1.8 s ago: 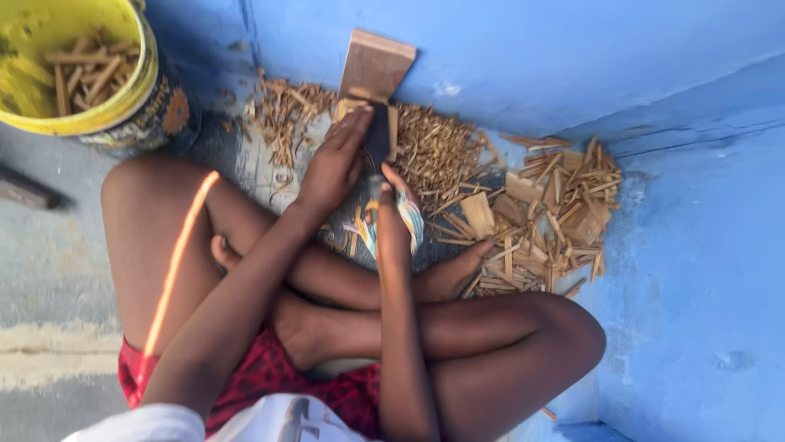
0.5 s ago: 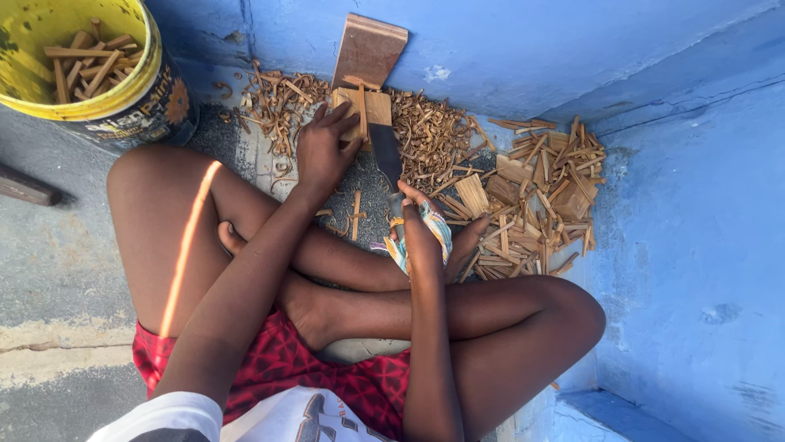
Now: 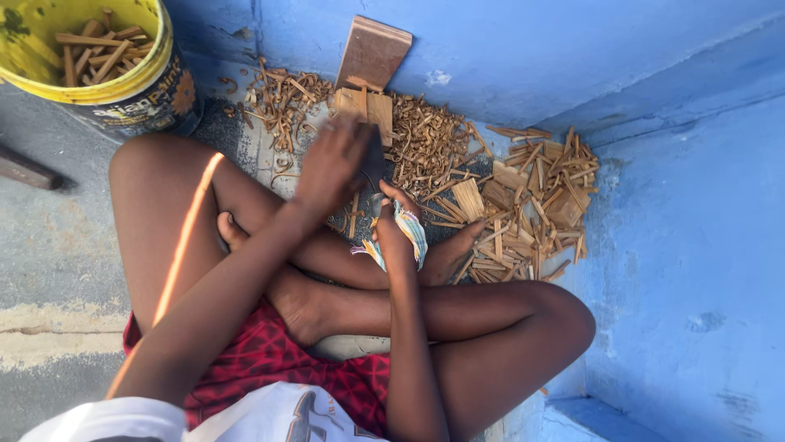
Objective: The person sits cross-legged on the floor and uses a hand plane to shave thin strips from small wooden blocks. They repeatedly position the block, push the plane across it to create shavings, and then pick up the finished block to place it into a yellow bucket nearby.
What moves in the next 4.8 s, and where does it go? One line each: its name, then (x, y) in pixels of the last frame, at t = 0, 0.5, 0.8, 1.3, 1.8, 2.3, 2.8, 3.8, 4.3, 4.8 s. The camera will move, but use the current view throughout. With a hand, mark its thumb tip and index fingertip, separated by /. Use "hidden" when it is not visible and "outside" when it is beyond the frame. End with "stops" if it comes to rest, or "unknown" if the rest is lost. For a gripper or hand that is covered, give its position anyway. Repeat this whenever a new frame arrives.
wide chisel with cloth-wrapped handle: (375, 179) (394, 182) (379, 188) (373, 165) (374, 145) (401, 163) (372, 149) (431, 164) (393, 166) (386, 178)
left hand: (359, 178)/(362, 122) (383, 194)/(392, 151) (377, 195)/(382, 151) (374, 186)/(381, 125) (373, 170)/(385, 110) (362, 156)/(354, 104) (372, 175)/(379, 116) (364, 136)/(363, 114) (358, 131)/(357, 113) (357, 134)/(350, 107)
right hand: (385, 200)/(380, 183) (408, 204)/(403, 188) (391, 204)/(385, 188) (377, 190)/(377, 177) (374, 166)/(374, 153) (408, 186)/(405, 169) (378, 178)/(377, 164) (437, 185)/(435, 171) (411, 191)/(402, 178) (401, 201)/(392, 184)

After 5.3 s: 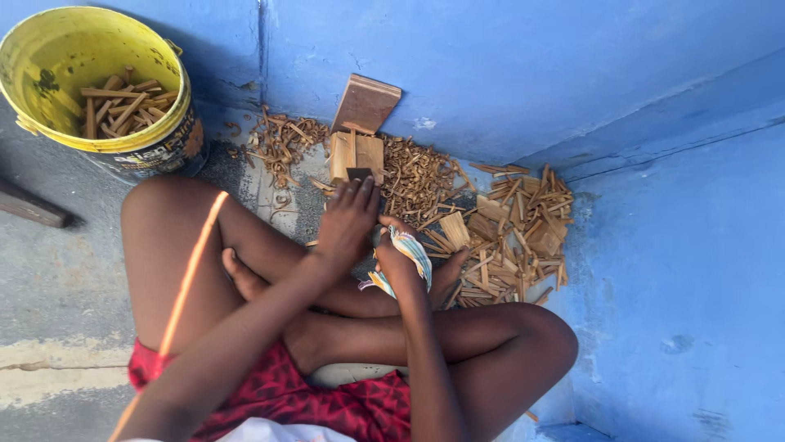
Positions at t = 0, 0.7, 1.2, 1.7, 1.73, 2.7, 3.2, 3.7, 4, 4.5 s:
wide chisel with cloth-wrapped handle: (370, 217) (374, 208) (371, 221) (368, 204) (367, 205) (372, 177) (427, 200) (389, 205) (383, 202) (373, 192)
left hand: (366, 222)/(369, 181) (375, 225)/(376, 179) (372, 229)/(368, 181) (365, 215)/(369, 168) (364, 217)/(368, 168) (366, 194)/(376, 148) (361, 183)/(359, 165) (354, 178)/(351, 163) (354, 179)/(351, 160) (352, 177)/(336, 152)
right hand: (382, 228)/(376, 220) (382, 233)/(376, 219) (379, 239)/(373, 229) (371, 232)/(368, 225) (371, 230)/(368, 225) (371, 199)/(372, 187) (431, 218)/(430, 204) (400, 226)/(394, 211) (392, 221)/(387, 206) (376, 212)/(375, 200)

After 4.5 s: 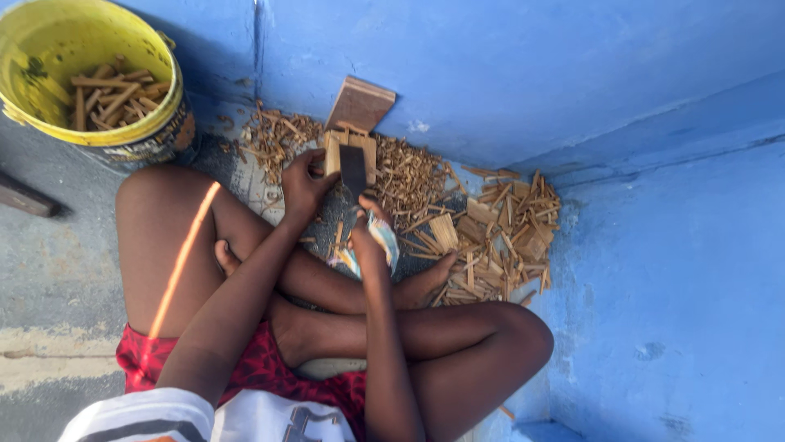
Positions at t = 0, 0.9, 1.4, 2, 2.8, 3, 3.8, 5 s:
wide chisel with cloth-wrapped handle: (357, 192) (346, 174) (405, 211) (366, 209) (363, 204) (362, 205) (380, 206) (377, 208)
left hand: (337, 176)/(321, 151) (334, 172)/(319, 149) (330, 169)/(326, 156) (321, 143)/(330, 130) (315, 172)/(319, 146) (330, 174)/(330, 150) (354, 134)/(340, 132) (348, 170)/(333, 168)
right hand: (359, 210)/(359, 199) (346, 192)/(348, 180) (406, 232)/(407, 220) (369, 230)/(367, 217) (364, 223)/(365, 210) (364, 225)/(366, 213) (379, 223)/(381, 213) (378, 226)/(380, 215)

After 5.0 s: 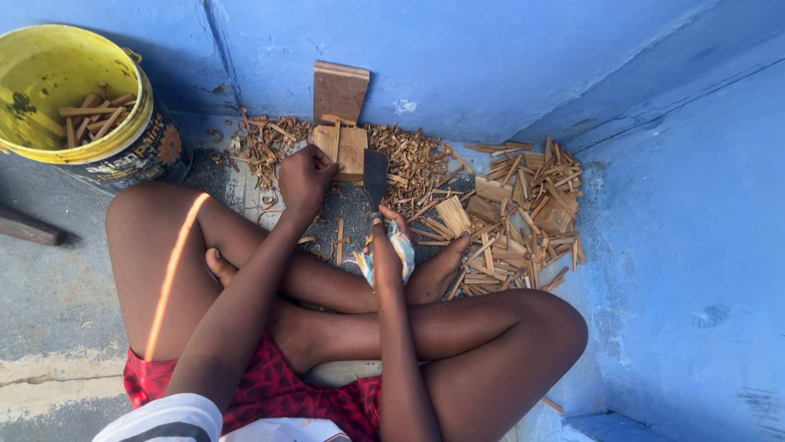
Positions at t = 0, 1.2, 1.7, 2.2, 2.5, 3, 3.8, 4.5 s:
wide chisel with cloth-wrapped handle: (374, 201) (350, 188) (364, 181) (384, 194) (369, 195) (372, 197) (363, 192) (349, 175)
left hand: (340, 166)/(324, 166) (345, 201)/(354, 147) (350, 198)/(346, 140) (341, 173)/(335, 155) (337, 173)/(334, 152) (335, 173)/(332, 159) (331, 176)/(311, 142) (335, 175)/(314, 145)
right hand: (377, 220)/(378, 209) (352, 210)/(353, 197) (370, 204)/(371, 187) (393, 214)/(391, 199) (379, 214)/(377, 200) (381, 217)/(378, 201) (375, 217)/(372, 201) (357, 197)/(354, 182)

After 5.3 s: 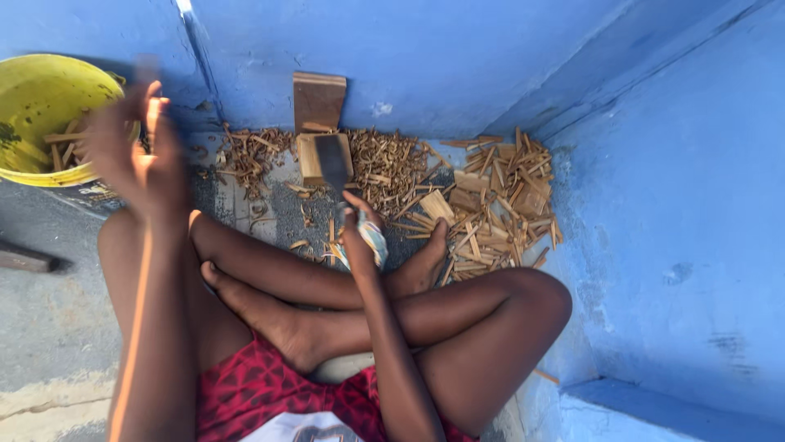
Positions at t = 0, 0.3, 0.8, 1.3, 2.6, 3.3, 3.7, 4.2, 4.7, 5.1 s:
wide chisel with cloth-wrapped handle: (337, 183) (312, 193) (304, 189) (304, 191) (396, 199) (357, 208) (339, 215) (336, 216) (329, 188) (361, 199)
right hand: (347, 210)/(345, 196) (319, 218)/(318, 204) (299, 214)/(309, 194) (298, 241)/(309, 223) (399, 211)/(403, 200) (365, 226)/(362, 213) (350, 236)/(346, 222) (346, 237)/(344, 224) (333, 211)/(331, 200) (367, 217)/(367, 204)

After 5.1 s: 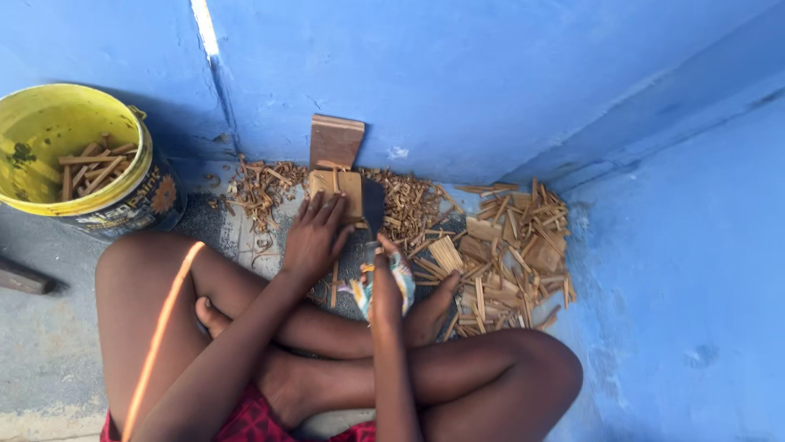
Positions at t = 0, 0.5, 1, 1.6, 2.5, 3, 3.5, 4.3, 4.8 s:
wide chisel with cloth-wrapped handle: (374, 228) (364, 233) (356, 247) (350, 242) (392, 226) (374, 231) (362, 236) (349, 236) (343, 237)
left hand: (351, 228)/(344, 193) (332, 210)/(324, 177) (333, 213)/(309, 175) (357, 256)/(348, 206) (336, 209)/(328, 187) (336, 207)/(331, 185) (333, 205)/(312, 180) (327, 208)/(314, 184) (327, 207)/(311, 177)
right hand: (377, 248)/(379, 234) (374, 254)/(371, 239) (369, 263)/(361, 251) (360, 259)/(355, 247) (412, 244)/(401, 230) (394, 249)/(383, 238) (377, 252)/(368, 240) (362, 257)/(354, 241) (360, 259)/(351, 244)

